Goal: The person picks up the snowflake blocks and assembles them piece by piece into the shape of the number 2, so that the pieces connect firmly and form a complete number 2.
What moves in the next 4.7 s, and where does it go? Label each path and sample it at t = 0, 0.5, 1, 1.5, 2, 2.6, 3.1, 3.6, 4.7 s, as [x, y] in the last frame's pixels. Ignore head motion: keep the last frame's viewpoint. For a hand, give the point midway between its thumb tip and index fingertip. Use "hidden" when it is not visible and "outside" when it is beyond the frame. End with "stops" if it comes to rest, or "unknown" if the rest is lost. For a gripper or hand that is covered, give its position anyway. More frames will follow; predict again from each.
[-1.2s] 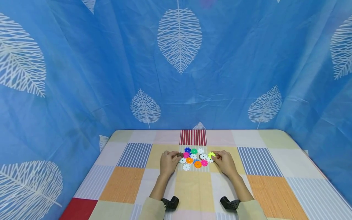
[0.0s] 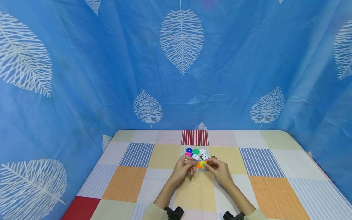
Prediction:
yellow snowflake block: [203, 163] [200, 164] [199, 167] [199, 163] [198, 162] [197, 161] [197, 163] [197, 164] [192, 165]

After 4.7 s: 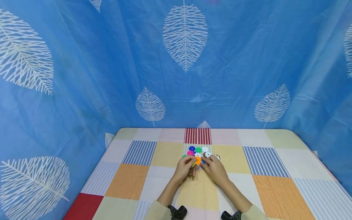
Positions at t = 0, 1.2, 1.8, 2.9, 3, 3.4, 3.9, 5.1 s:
right hand: [202, 162] [204, 163] [203, 166] [211, 161] [210, 162] [208, 160] stops

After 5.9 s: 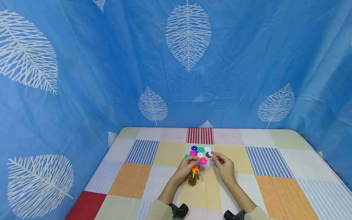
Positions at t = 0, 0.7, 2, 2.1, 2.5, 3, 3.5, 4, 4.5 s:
light blue snowflake block: [199, 164] [195, 164] [195, 162] [195, 162] [194, 162] [195, 162] [195, 162] [192, 161] [193, 160]
pink snowflake block: [203, 161] [200, 160] [199, 159] [199, 159] [199, 160] [200, 161] [199, 160] [196, 158] [196, 158]
white snowflake block: [218, 156] [217, 156] [208, 160] [207, 160] [206, 160] [205, 161] [205, 160] [208, 159] [206, 165]
left hand: [202, 162] [199, 161] [198, 160] [198, 160] [198, 160] [199, 162] [198, 160] stops
right hand: [214, 155] [220, 157] [210, 160] [210, 161] [208, 164] [208, 164] [208, 163] [211, 160] [217, 159]

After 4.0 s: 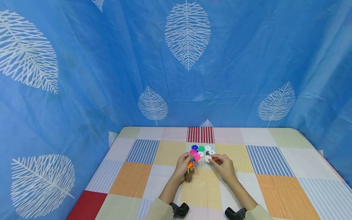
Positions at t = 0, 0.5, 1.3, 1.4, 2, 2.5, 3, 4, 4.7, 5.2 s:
brown snowflake block: hidden [216, 158] [205, 159] [205, 160] [205, 158] [212, 160] [212, 161] hidden hidden hidden
white snowflake block: [212, 152] [212, 152] [212, 152] [212, 152] [212, 152] [212, 152] [212, 153] [204, 160] [209, 157] hidden
right hand: [211, 159] [217, 159] [208, 161] [208, 163] [209, 161] [216, 156] [215, 154] [206, 162] [210, 157] [200, 158]

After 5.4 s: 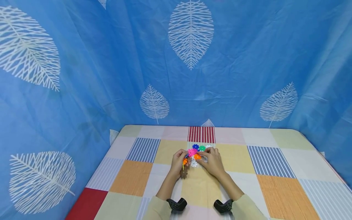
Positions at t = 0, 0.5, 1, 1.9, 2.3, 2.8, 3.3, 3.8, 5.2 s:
brown snowflake block: [183, 174] [185, 176] [185, 177] [185, 177] [185, 177] [196, 181] [189, 180] [188, 180] [185, 182]
yellow snowflake block: [183, 167] [185, 169] [186, 169] [186, 171] [186, 170] [192, 176] [187, 175] [186, 175] [184, 176]
orange snowflake block: [185, 161] [187, 163] [188, 164] [189, 165] [189, 165] [189, 170] [184, 169] stops
light blue snowflake block: [187, 156] [190, 158] [191, 159] [191, 160] [192, 160] [190, 164] stops
pink snowflake block: [191, 152] [194, 155] [195, 156] [195, 157] [196, 158] [191, 160] [188, 159] [189, 159] [190, 162]
white snowflake block: [194, 164] [194, 164] hidden hidden hidden hidden [194, 165] [201, 157] [198, 159]
left hand: [190, 154] [192, 156] [194, 157] [194, 158] [195, 158] [194, 156] [192, 156] [193, 156] [195, 159]
right hand: [198, 158] [201, 157] [204, 156] [204, 160] [204, 159] [200, 159] [195, 165] [203, 157] [203, 158]

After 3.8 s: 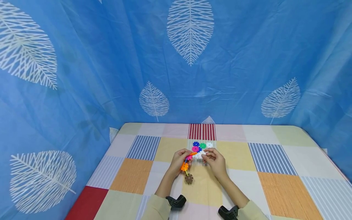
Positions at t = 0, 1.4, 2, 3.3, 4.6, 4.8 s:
white snowflake block: [201, 155] [199, 157] [198, 157] [193, 149] [197, 155] [197, 155]

